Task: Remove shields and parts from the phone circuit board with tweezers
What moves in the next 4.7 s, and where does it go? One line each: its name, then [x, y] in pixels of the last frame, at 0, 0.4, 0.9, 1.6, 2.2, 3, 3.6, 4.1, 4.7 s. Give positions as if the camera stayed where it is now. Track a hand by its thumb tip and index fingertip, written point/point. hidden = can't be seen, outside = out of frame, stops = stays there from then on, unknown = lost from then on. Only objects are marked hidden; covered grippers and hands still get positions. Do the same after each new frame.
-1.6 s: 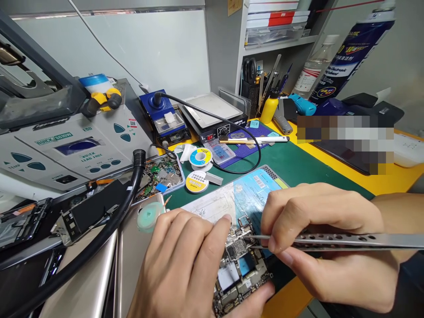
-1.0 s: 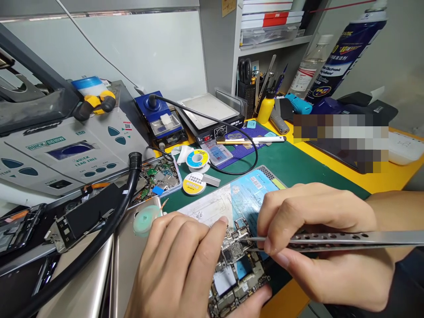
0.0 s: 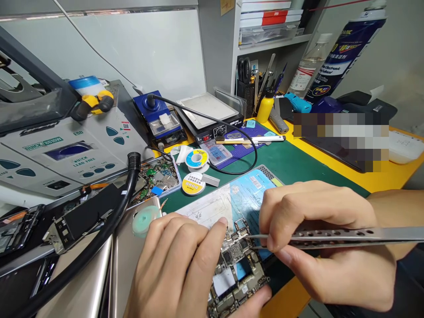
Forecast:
perforated metal tweezers: [341, 238] [343, 238] [343, 239] [341, 240] [339, 240] [339, 241] [338, 230] [338, 224] [343, 208]
left hand: [240, 261]/[222, 230] [238, 259]/[222, 229] [238, 258]/[222, 228] [235, 255]/[222, 231] [236, 256]/[225, 229] [237, 268]/[222, 235] [243, 268]/[225, 229] [243, 269]/[226, 230] [249, 274]/[225, 228]
right hand: [273, 244]/[284, 261] [276, 244]/[286, 267] [273, 239]/[285, 257] [271, 239]/[280, 256] [271, 237]/[277, 253] [269, 233]/[276, 250] [265, 234]/[280, 247] [265, 230]/[279, 243] [263, 230]/[281, 234]

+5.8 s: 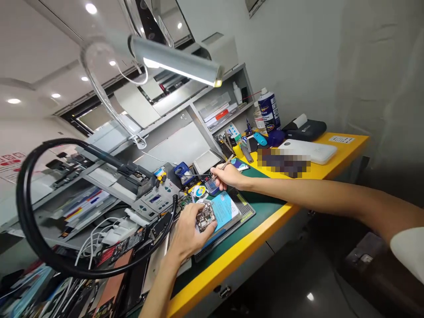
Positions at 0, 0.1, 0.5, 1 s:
perforated metal tweezers: [223, 167] [224, 168] [225, 170] [216, 184]
left hand: [214, 220]/[208, 207] [214, 220]/[208, 207] [214, 222]/[211, 209] [204, 233]/[200, 214]
right hand: [205, 172]/[207, 173] [206, 172]/[207, 172] [207, 171]/[209, 171] [197, 195]/[212, 197]

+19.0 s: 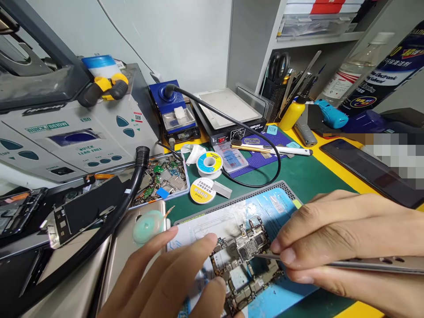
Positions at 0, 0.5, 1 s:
perforated metal tweezers: [358, 264] [344, 194] [358, 175]
right hand: [285, 276]/[273, 285] [275, 230]/[281, 216] [298, 222]/[278, 192]

